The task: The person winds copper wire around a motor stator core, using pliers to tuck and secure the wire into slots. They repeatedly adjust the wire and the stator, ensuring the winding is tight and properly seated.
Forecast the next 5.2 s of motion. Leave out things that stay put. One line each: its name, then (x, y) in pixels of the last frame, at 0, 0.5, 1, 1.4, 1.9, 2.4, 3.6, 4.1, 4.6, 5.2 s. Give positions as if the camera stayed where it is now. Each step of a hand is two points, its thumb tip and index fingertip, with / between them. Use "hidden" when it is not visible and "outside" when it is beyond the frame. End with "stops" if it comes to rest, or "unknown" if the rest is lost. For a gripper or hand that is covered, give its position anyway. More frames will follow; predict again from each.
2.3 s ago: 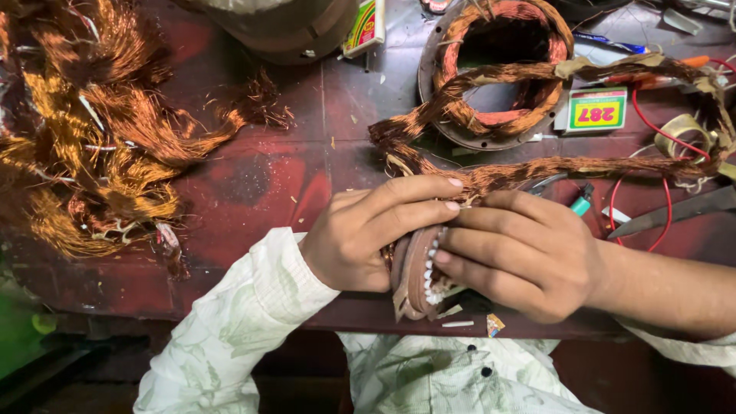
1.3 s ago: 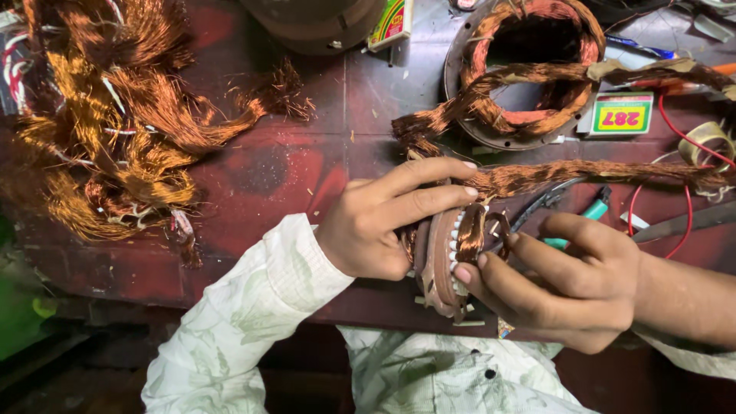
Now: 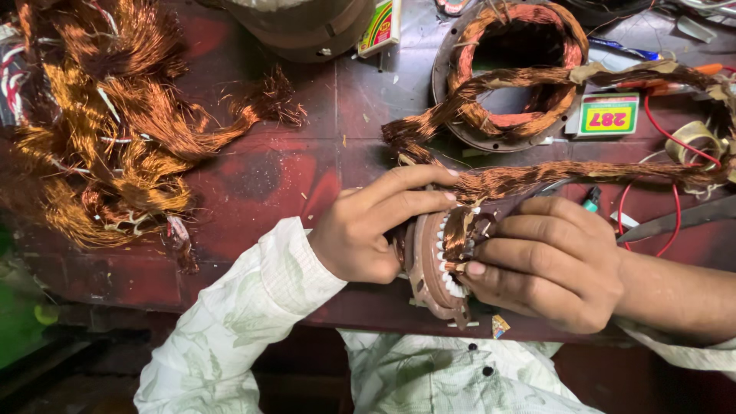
small stator core with white slot liners: (435, 260) (438, 265) (433, 256) (439, 246) (448, 240) (449, 248) (449, 244) (450, 241) (452, 242) (463, 242)
small copper wire coil: (462, 236) (458, 236) (457, 224) (460, 221) (464, 218) (461, 224) (461, 223) (461, 225) (465, 228) (486, 223)
left hand: (407, 235)/(445, 198) (409, 226)/(453, 194) (439, 237)/(454, 182) (455, 231)/(466, 166) (424, 274)/(451, 178) (445, 333)/(459, 181) (454, 319)/(462, 203) stops
right hand: (474, 264)/(480, 258) (464, 256)/(479, 256) (459, 257)/(465, 240) (455, 254)/(465, 236) (461, 253)/(467, 236) (460, 258)/(468, 245) (463, 258)/(465, 239) (465, 253)/(473, 231) (479, 248)/(489, 237) (528, 229)/(515, 195)

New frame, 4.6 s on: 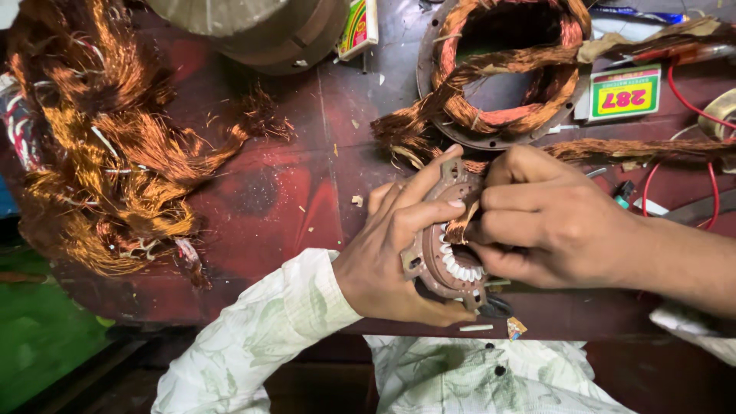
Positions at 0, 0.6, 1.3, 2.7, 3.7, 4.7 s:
small stator core with white slot liners: (449, 241) (460, 241) (458, 246) (447, 255) (453, 256) (460, 259)
small copper wire coil: (462, 225) (483, 220) (480, 234) (471, 246) (479, 248) (491, 265)
left hand: (466, 320)/(449, 203) (462, 321)/(455, 202) (456, 332)/(463, 213) (473, 307)/(454, 227) (476, 308)/(458, 226) (476, 315)/(468, 238)
right hand: (479, 246)/(487, 234) (530, 222)/(512, 188) (522, 238)/(506, 205) (510, 257)/(494, 233) (500, 262)/(498, 242) (523, 264)/(514, 250)

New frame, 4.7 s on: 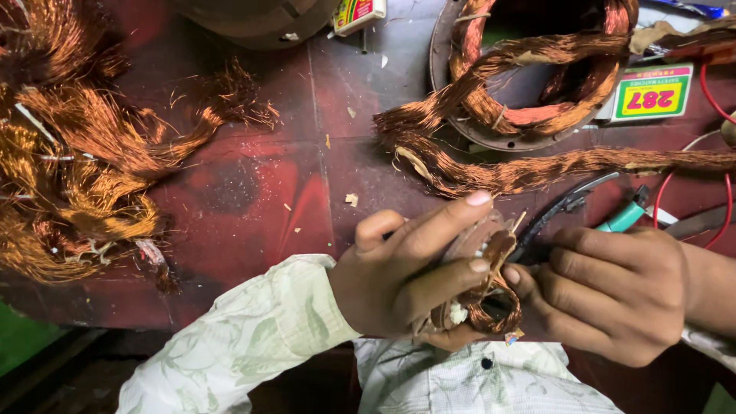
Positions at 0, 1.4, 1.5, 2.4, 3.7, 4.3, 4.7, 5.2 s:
small stator core with white slot liners: (462, 276) (464, 275) (465, 275) (471, 277) (457, 270) (455, 270) (457, 270) (493, 245)
small copper wire coil: (495, 282) (488, 270) (489, 264) (494, 276) (474, 254) (475, 250) (472, 249) (478, 245)
left hand: (476, 333)/(476, 257) (473, 334)/(474, 249) (479, 337)/(478, 247) (488, 330)/(485, 250) (482, 342)/(466, 223) (487, 348)/(469, 231) (490, 354)/(480, 238) (558, 344)/(439, 123)
right hand: (529, 282)/(521, 267) (522, 302)/(500, 286) (521, 304)/(505, 281) (532, 295)/(505, 263) (509, 303)/(472, 270) (515, 301)/(479, 284) (498, 320)/(466, 290) (513, 336)/(494, 231)

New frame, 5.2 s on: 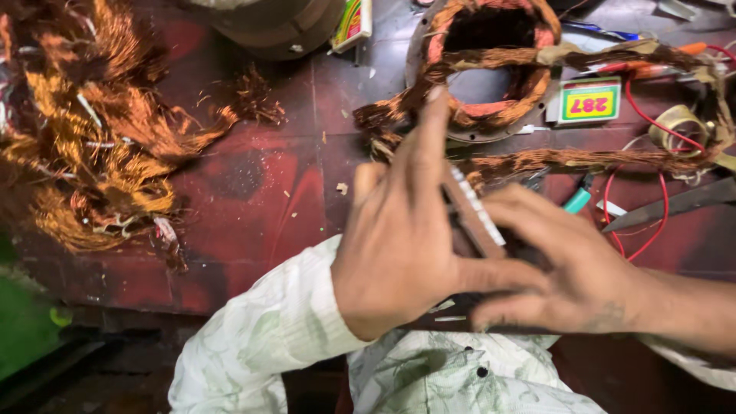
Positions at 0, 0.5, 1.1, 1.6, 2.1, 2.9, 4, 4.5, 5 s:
small stator core with white slot liners: (469, 219) (495, 198) (499, 193) (506, 191) (496, 190) (502, 188) stops
small copper wire coil: (462, 229) (463, 205) (418, 218) (401, 212) (383, 201) (424, 195) (376, 208) (388, 203) (409, 197)
left hand: (523, 296)/(420, 110) (498, 257)/(481, 236) (382, 239)/(372, 225) (391, 260)/(367, 192) (278, 187)/(297, 189) (396, 223)/(386, 199) (274, 191)/(312, 158) (294, 235)/(240, 128) (395, 244)/(377, 193)
right hand: (493, 310)/(474, 215) (534, 259)/(520, 188) (534, 253)/(522, 180) (541, 251)/(523, 181) (526, 248)/(514, 180) (539, 241)/(518, 174) (538, 233)/(521, 171) stops

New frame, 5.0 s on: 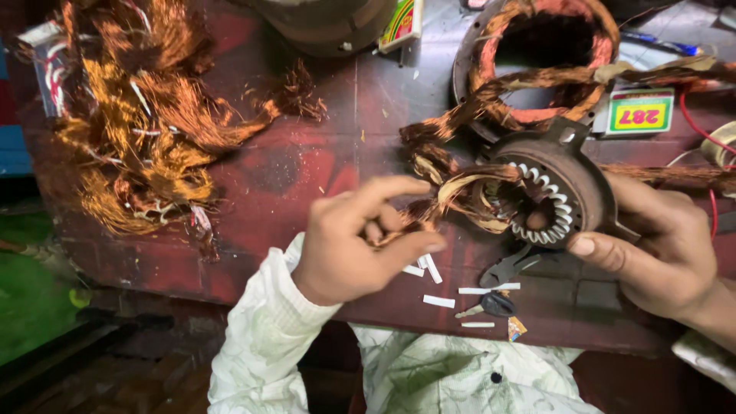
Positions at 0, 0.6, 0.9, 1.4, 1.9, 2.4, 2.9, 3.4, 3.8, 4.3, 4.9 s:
small stator core with white slot liners: (545, 191) (529, 204) (530, 211) (536, 206) (523, 218) (510, 233) (516, 229) (519, 241) (521, 253) (513, 244) (524, 269)
small copper wire coil: (449, 198) (495, 203) (498, 204) (489, 195) (454, 196) (465, 212) (530, 195) (526, 217) (554, 251) (528, 244) (542, 273)
left hand: (432, 245)/(415, 191) (491, 218)/(493, 160) (488, 212)/(476, 193) (497, 222)/(492, 204) (503, 240)/(496, 228) (475, 234)/(466, 225) (465, 228)/(521, 204) (479, 230)/(526, 220) (483, 233)/(511, 223) (506, 304)/(551, 306) (511, 271)/(537, 238)
right hand: (577, 242)/(564, 182) (549, 261)/(552, 188) (545, 267)/(554, 197) (554, 265)/(560, 194) (538, 276)/(551, 204) (510, 297)/(529, 228) (565, 263)/(559, 215) (559, 202)/(543, 188) (586, 251)/(592, 247) (565, 250)/(541, 210) (568, 260)/(564, 241)

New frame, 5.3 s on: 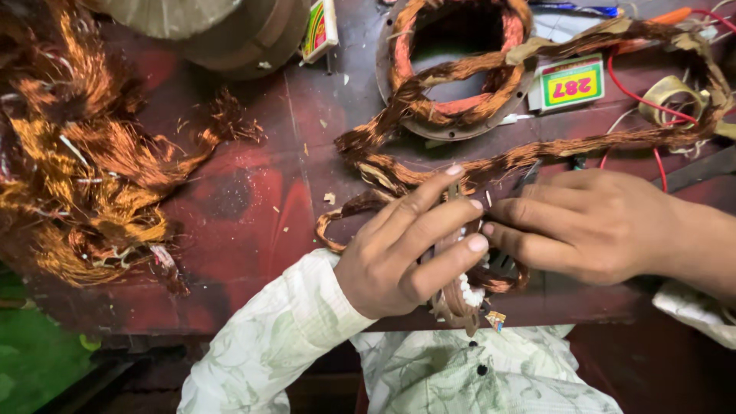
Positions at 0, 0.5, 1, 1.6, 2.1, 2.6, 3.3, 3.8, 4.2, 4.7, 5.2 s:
small stator core with white slot liners: (458, 262) (457, 268) (453, 260) (447, 241) (453, 240) (446, 244) (447, 253) (452, 246) (443, 244) (453, 237) (471, 243)
small copper wire coil: (497, 265) (490, 269) (490, 261) (482, 252) (480, 251) (475, 251) (474, 265) (473, 252) (470, 241) (485, 237) (518, 235)
left hand: (467, 243)/(481, 234) (471, 262)/(466, 264) (468, 261)/(472, 266) (463, 259)/(463, 260) (459, 262)/(472, 273) (450, 256)/(442, 261) (458, 255)/(449, 255) (464, 252)/(462, 258) (440, 214)/(439, 213) (442, 215)/(446, 211) (477, 232)/(494, 189)
right hand: (528, 250)/(497, 227) (522, 240)/(504, 221) (511, 276)/(508, 254) (502, 257)/(520, 252) (506, 296)/(502, 268) (495, 252)/(485, 223) (498, 255)/(473, 235) (496, 264)/(483, 246) (512, 258)/(494, 247) (485, 324)/(500, 277) (494, 296)/(520, 242)

